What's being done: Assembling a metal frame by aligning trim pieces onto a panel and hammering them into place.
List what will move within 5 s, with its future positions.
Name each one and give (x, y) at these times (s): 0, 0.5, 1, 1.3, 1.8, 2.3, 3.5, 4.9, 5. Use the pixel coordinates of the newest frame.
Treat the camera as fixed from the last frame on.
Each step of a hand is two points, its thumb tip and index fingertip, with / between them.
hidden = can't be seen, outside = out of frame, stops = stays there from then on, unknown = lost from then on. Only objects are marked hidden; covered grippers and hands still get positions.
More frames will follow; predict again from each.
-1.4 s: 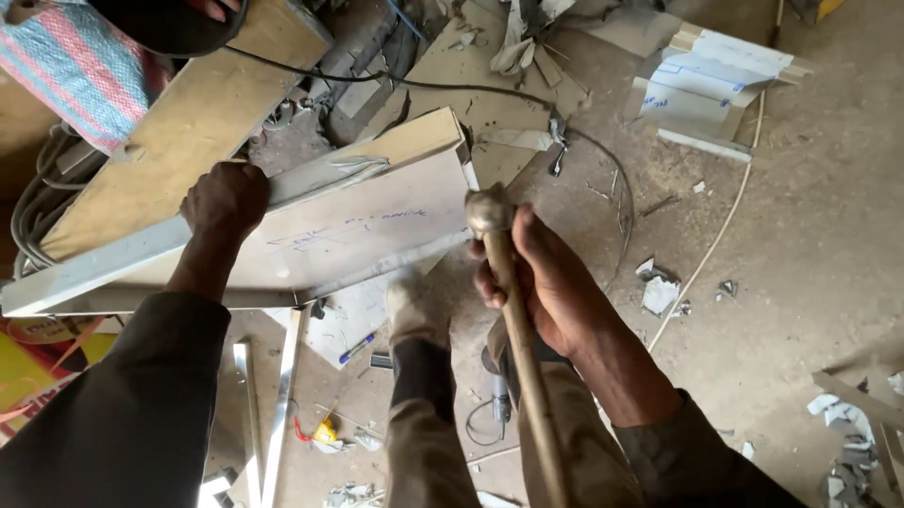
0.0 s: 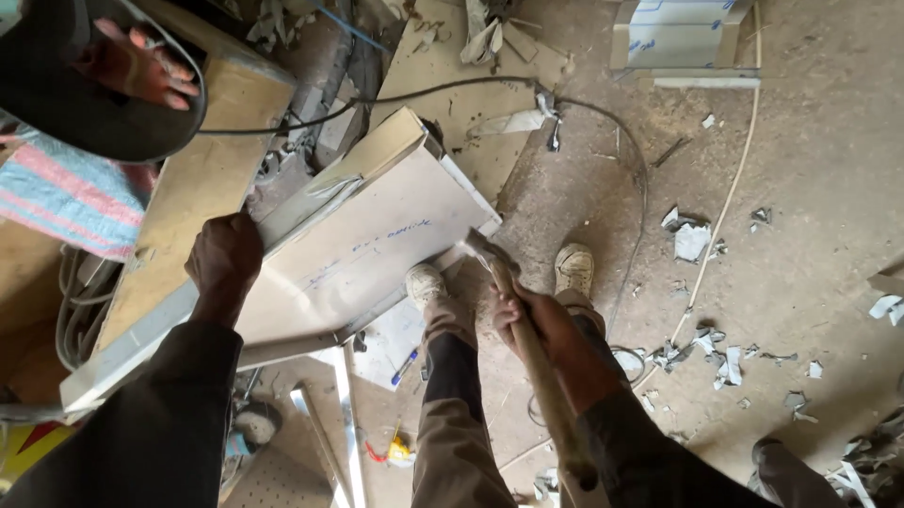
metal panel with trim frame: (328, 254) (328, 257) (327, 269) (323, 256) (314, 248) (305, 258) (269, 253) (240, 319) (209, 311)
wooden-handled ball-peen hammer: (530, 346) (531, 361) (502, 331) (525, 375) (558, 329) (449, 321) (573, 306) (565, 267) (581, 271)
left hand: (236, 225)/(256, 241) (239, 227)/(257, 245) (233, 236)/(237, 240) (241, 217)/(256, 238) (218, 235)/(231, 239) (208, 247)/(237, 238) (358, 119)/(295, 138) (154, 354)/(173, 308) (107, 339)/(128, 302)
right hand: (507, 285)/(492, 290) (502, 309)/(490, 317) (459, 273)/(467, 279) (488, 332)/(503, 338) (520, 305)/(536, 309) (423, 275)/(431, 281) (552, 307)/(556, 302) (555, 248)/(548, 242) (577, 250)/(573, 248)

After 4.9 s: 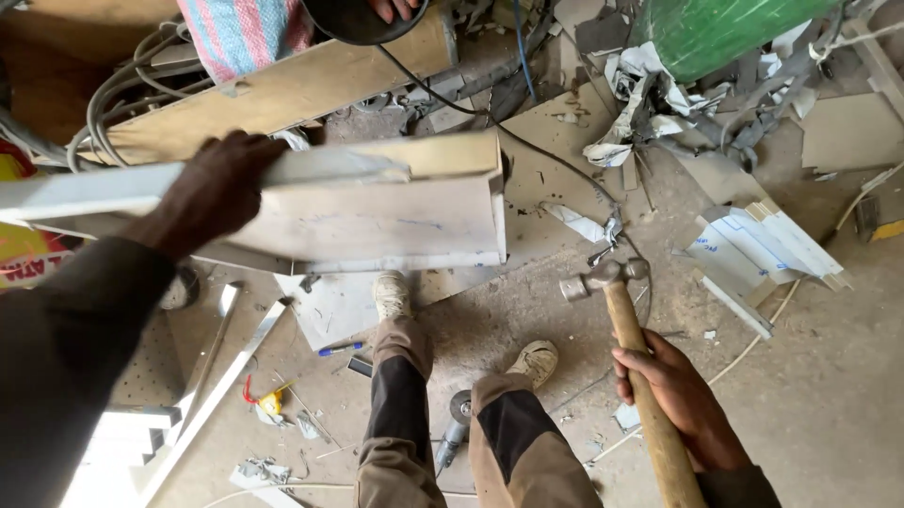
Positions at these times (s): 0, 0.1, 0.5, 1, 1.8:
metal panel with trim frame: (322, 209) (308, 184) (273, 102) (263, 45) outside
wooden-handled ball-peen hammer: (640, 374) (652, 386) (633, 369) (527, 192) (409, 23)
left hand: (240, 181)/(284, 159) (219, 140)/(260, 127) (201, 85)/(233, 42) (223, 21)/outside outside
right hand: (612, 350)/(604, 341) (625, 364)/(618, 360) (619, 352)/(614, 348) (513, 196)/(532, 164) (433, 231)/(433, 230)

